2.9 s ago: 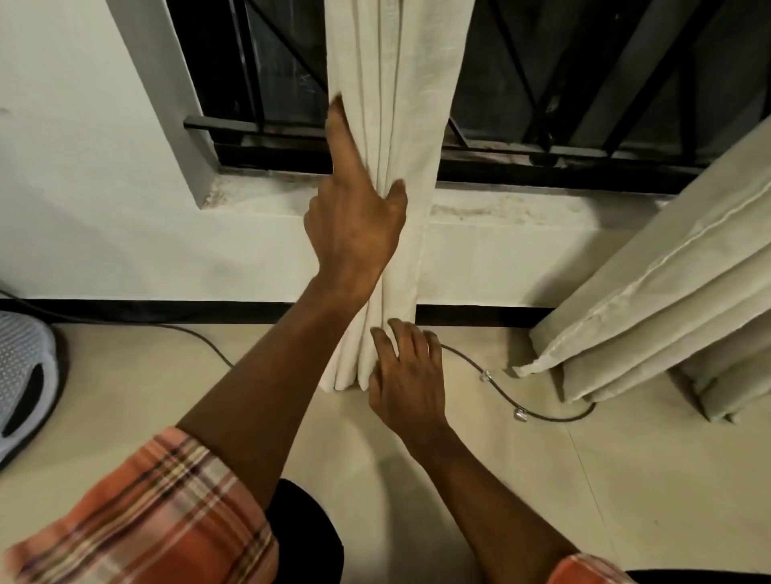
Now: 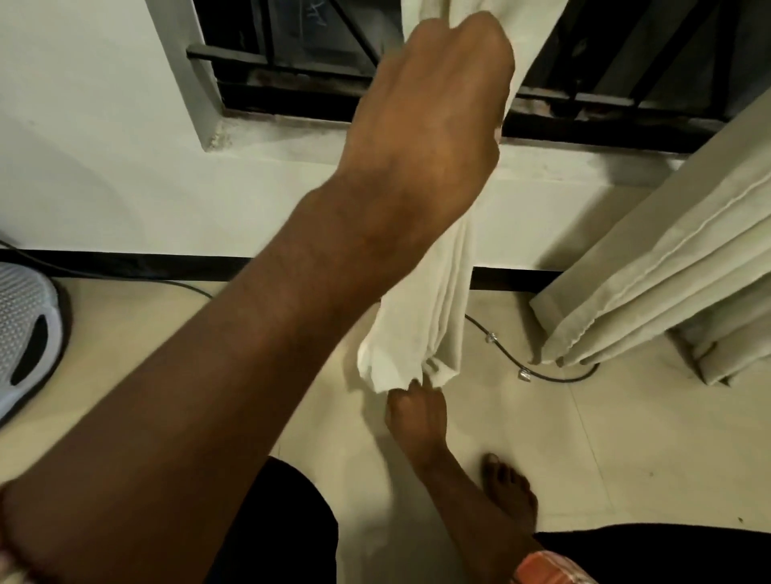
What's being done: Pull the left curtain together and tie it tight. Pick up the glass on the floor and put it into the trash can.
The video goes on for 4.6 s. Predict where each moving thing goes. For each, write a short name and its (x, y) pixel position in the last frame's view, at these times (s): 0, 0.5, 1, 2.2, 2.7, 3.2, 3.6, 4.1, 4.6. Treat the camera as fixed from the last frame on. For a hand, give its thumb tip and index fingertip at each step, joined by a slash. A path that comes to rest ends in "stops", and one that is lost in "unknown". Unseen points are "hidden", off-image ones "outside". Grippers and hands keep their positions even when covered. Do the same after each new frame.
cream curtain: hidden hidden (374, 151) (346, 272) stops

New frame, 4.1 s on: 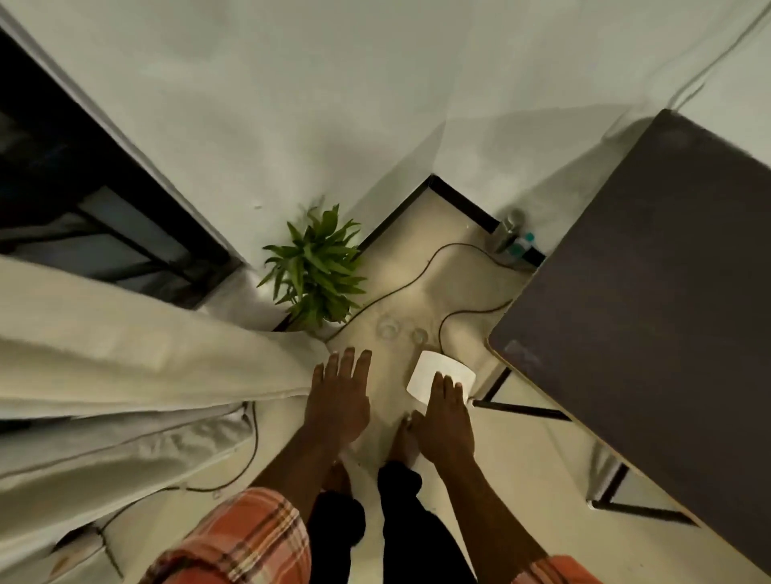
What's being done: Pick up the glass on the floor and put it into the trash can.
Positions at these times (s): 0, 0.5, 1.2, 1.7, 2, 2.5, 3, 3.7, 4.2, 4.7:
wide translucent cup: (388, 326) (388, 326) (391, 330) (374, 331) (340, 351) (208, 579) outside hidden hidden hidden
small clear glass: (418, 336) (418, 336) (418, 336) (402, 334) (386, 343) (310, 461) outside hidden hidden hidden
left hand: (367, 395)/(366, 346) (384, 349)/(368, 320) (398, 343)/(385, 317) (385, 345)/(364, 318) (365, 361)/(322, 332) (272, 583)/outside outside unknown
right hand: (418, 407)/(445, 369) (411, 362)/(434, 344) (407, 342)/(422, 331) (389, 340)/(410, 329) (369, 355)/(392, 327) (313, 494)/(315, 441) outside unknown

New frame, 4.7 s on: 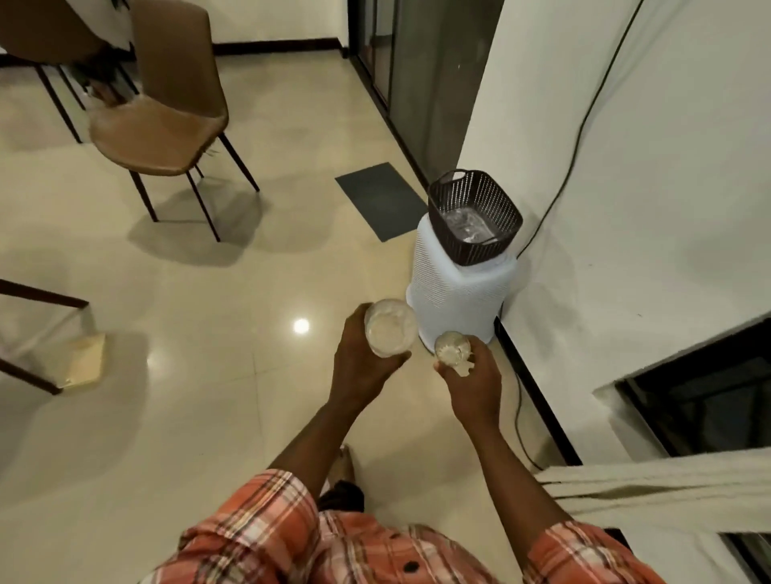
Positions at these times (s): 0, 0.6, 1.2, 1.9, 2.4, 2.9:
wide translucent cup: (390, 328) (395, 198) (447, 150) (468, 201) (467, 214) (467, 211)
small clear glass: (453, 349) (438, 233) (478, 200) (482, 226) (477, 237) (476, 238)
left hand: (412, 358)/(376, 308) (405, 219)/(391, 184) (451, 166)/(446, 142) (463, 207)/(475, 193) (460, 218)/(475, 207) (457, 217)/(480, 199)
right hand: (434, 366)/(456, 342) (421, 239)/(444, 228) (466, 201)/(490, 196) (475, 224)/(495, 229) (468, 236)/(488, 239) (468, 240)/(492, 239)

